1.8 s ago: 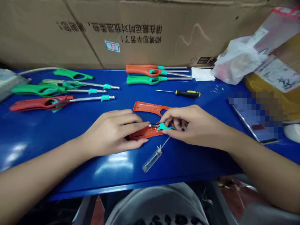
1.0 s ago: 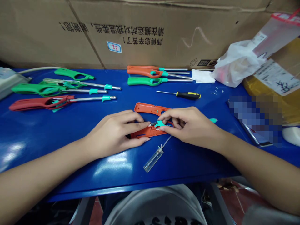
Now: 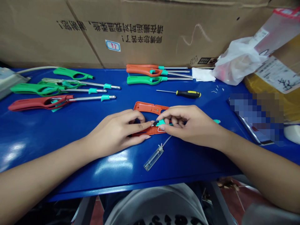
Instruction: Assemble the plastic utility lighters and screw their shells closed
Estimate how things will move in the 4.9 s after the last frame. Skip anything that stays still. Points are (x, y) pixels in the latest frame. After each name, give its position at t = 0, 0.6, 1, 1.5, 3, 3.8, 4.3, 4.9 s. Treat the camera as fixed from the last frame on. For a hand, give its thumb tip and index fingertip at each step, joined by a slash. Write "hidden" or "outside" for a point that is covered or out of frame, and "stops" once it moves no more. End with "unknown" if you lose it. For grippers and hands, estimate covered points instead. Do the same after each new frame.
left hand: (148, 136)/(154, 125) (148, 137)/(153, 126) (148, 136)/(155, 126) (147, 136)/(155, 125) (146, 139)/(155, 129) (149, 140)/(153, 136) (149, 141)/(152, 137) (150, 148)/(149, 141)
right hand: (160, 126)/(157, 124) (165, 129)/(167, 125) (165, 127)/(169, 127) (170, 127)/(167, 127) (167, 132)/(169, 132) (166, 131)/(163, 134) (165, 131)/(163, 134) (172, 129)/(176, 133)

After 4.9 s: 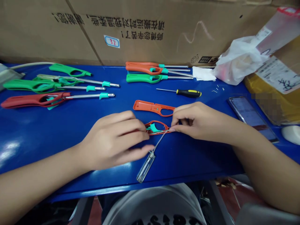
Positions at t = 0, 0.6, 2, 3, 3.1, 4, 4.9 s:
clear fuel tank with thin hose: (146, 167) (146, 138) (145, 127) (144, 126) (144, 127) (144, 126) (135, 128)
left hand: (150, 148)/(148, 141) (148, 141)/(143, 135) (146, 130)/(155, 123) (147, 130)/(155, 123) (148, 131)/(156, 124) (147, 130)/(155, 123) (140, 130)/(147, 127)
right hand: (171, 129)/(176, 133) (182, 123)/(182, 128) (160, 127)/(157, 127) (162, 125)/(160, 129) (162, 126)/(160, 130) (168, 115)/(165, 121) (172, 123)/(165, 122)

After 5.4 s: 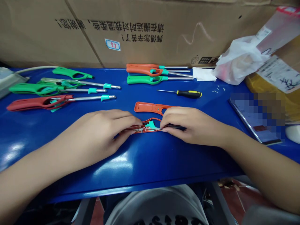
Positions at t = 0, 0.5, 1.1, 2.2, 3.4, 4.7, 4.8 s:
left hand: (135, 130)/(143, 129) (142, 133)/(148, 131) (146, 128)/(148, 130) (146, 131)/(147, 133) (146, 133)/(150, 131) (147, 137)/(151, 133) (147, 137)/(151, 133)
right hand: (165, 130)/(162, 131) (162, 130)/(153, 130) (159, 126)/(156, 128) (162, 128)/(164, 131) (165, 126)/(163, 128) (164, 133)/(164, 133) (165, 133)/(164, 133)

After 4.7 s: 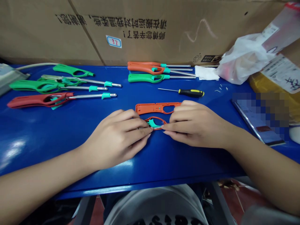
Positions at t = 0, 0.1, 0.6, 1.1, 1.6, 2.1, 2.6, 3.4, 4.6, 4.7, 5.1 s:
left hand: (148, 136)/(153, 132) (148, 136)/(153, 132) (149, 137)/(154, 132) (149, 139)/(154, 135) (148, 140)/(153, 136) (145, 140)/(150, 136) (146, 146)/(153, 141) (148, 147)/(152, 142) (142, 126)/(149, 125) (142, 128)/(151, 127) (144, 132)/(150, 131)
right hand: (166, 132)/(165, 132) (166, 133)/(165, 133) (169, 132)/(169, 133) (170, 133)/(173, 134) (169, 133)/(167, 134) (168, 136)/(161, 133) (168, 135)/(163, 133) (167, 139)/(162, 133) (168, 126)/(172, 127) stops

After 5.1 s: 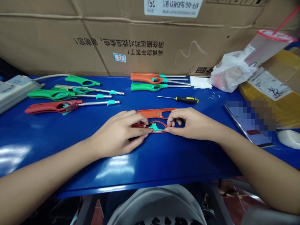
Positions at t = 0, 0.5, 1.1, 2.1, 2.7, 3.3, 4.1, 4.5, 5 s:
orange lighter shell cover: (156, 113) (156, 113) (152, 110) (148, 123) (148, 127) (147, 127) (148, 127) (148, 127) (153, 120)
left hand: (145, 134)/(151, 134) (141, 123)/(148, 117) (139, 117)/(143, 98) (145, 129)/(148, 120) (144, 133)/(146, 126) (142, 133)/(145, 127) (144, 133)/(147, 126) (143, 133)/(146, 126) (142, 128)/(145, 122)
right hand: (166, 130)/(169, 130) (171, 112)/(173, 115) (171, 108)/(172, 109) (162, 121)/(160, 121) (164, 132)/(157, 125) (165, 134)/(166, 128) (165, 131)/(171, 128) (165, 131)/(171, 129) (169, 123)/(172, 121)

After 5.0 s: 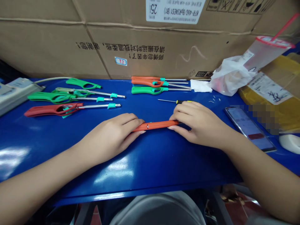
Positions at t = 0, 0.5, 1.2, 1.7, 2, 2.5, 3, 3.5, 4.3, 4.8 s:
orange lighter body with teal trigger and metal tube: (154, 127) (153, 128) (160, 129) (159, 129) (160, 128) (158, 129) (156, 124) (156, 120) (156, 118) (158, 124)
orange lighter shell cover: (154, 124) (153, 126) (159, 126) (159, 126) (160, 125) (158, 126) (156, 122) (156, 119) (156, 116) (158, 122)
left hand: (143, 132)/(146, 125) (144, 133)/(148, 130) (148, 136)/(153, 127) (148, 121)/(151, 116) (152, 133)/(156, 123) (148, 136)/(152, 127) (148, 131)/(149, 123) (145, 120)/(144, 116) (140, 108)/(142, 114) (148, 126)/(148, 118)
right hand: (171, 127)/(173, 125) (168, 128)/(167, 123) (165, 132)/(165, 127) (160, 138)/(156, 120) (163, 133)/(158, 119) (164, 133)/(158, 120) (176, 123)/(172, 126) (169, 121)/(173, 126) (177, 120)/(181, 121) (170, 118)/(174, 124)

